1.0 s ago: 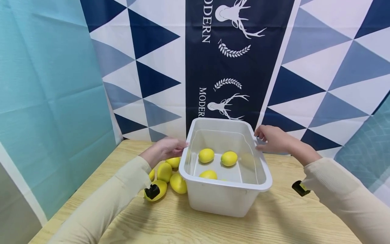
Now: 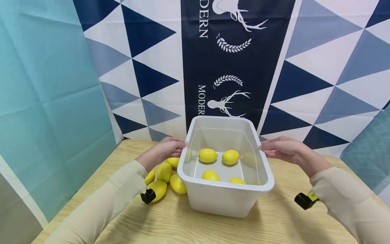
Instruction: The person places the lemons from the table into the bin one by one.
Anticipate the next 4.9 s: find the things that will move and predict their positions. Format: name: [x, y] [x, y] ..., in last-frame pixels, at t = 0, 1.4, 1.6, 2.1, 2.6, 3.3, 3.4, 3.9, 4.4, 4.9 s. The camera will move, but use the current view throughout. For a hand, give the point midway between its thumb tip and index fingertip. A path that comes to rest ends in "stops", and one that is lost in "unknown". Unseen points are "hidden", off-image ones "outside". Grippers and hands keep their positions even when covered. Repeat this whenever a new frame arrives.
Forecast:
left hand: [194, 144] [183, 157] [180, 162] [172, 171] [170, 177] [171, 180] [171, 181] [172, 188] [171, 193] [168, 194]

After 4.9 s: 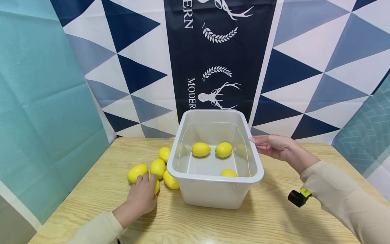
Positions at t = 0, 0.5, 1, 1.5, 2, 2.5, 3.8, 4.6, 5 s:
yellow lemon: [151, 187] [150, 192] [150, 187] [152, 185] [149, 179] [151, 171] [154, 151] [161, 142] [166, 139]
left hand: [161, 189] [159, 191] [159, 187] [160, 187] [157, 181] [160, 175] [164, 154] [170, 145] [175, 143]

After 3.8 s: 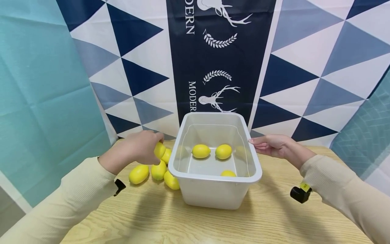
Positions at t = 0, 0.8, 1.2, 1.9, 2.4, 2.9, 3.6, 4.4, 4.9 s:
yellow lemon: [157, 150] [164, 142] [168, 139] [187, 134] [196, 134] [203, 133] [209, 142] [220, 162] [220, 162]
left hand: [166, 154] [171, 146] [177, 143] [196, 137] [206, 136] [215, 136] [219, 145] [207, 132] [186, 132]

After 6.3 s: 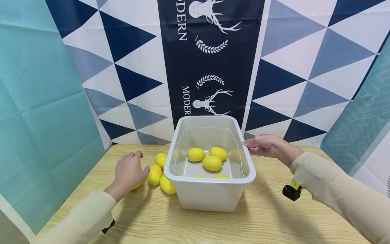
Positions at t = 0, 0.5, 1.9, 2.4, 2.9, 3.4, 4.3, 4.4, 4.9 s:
yellow lemon: [135, 181] [136, 179] [137, 179] [138, 180] [139, 180] [136, 174] [135, 166] stops
left hand: [150, 163] [147, 177] [147, 178] [148, 180] [149, 179] [147, 173] [145, 165] stops

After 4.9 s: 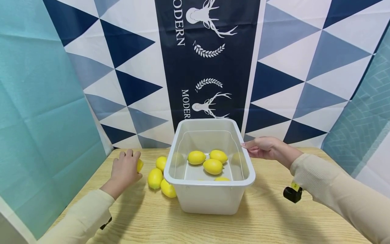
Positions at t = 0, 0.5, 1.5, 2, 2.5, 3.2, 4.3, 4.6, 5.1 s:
yellow lemon: [135, 165] [134, 163] [137, 158] [140, 155] [144, 152] [149, 149] [163, 135] [170, 133] [186, 133]
left hand: [145, 166] [144, 165] [147, 158] [151, 156] [156, 152] [161, 151] [173, 138] [179, 137] [195, 137]

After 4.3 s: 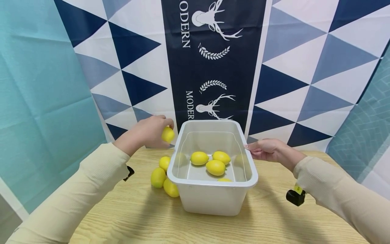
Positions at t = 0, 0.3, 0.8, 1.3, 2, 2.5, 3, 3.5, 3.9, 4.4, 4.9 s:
yellow lemon: [167, 135] [174, 134] [190, 134] [199, 135] [196, 165] stops
yellow lemon: [171, 188] [171, 188] [171, 188] [171, 188] [171, 188] [171, 188] [171, 188] [171, 188] [172, 188] [172, 188] [170, 198]
left hand: [177, 139] [183, 138] [199, 138] [207, 138] [198, 128] [185, 135] [181, 151] [183, 170] [180, 182] [179, 186] [179, 198]

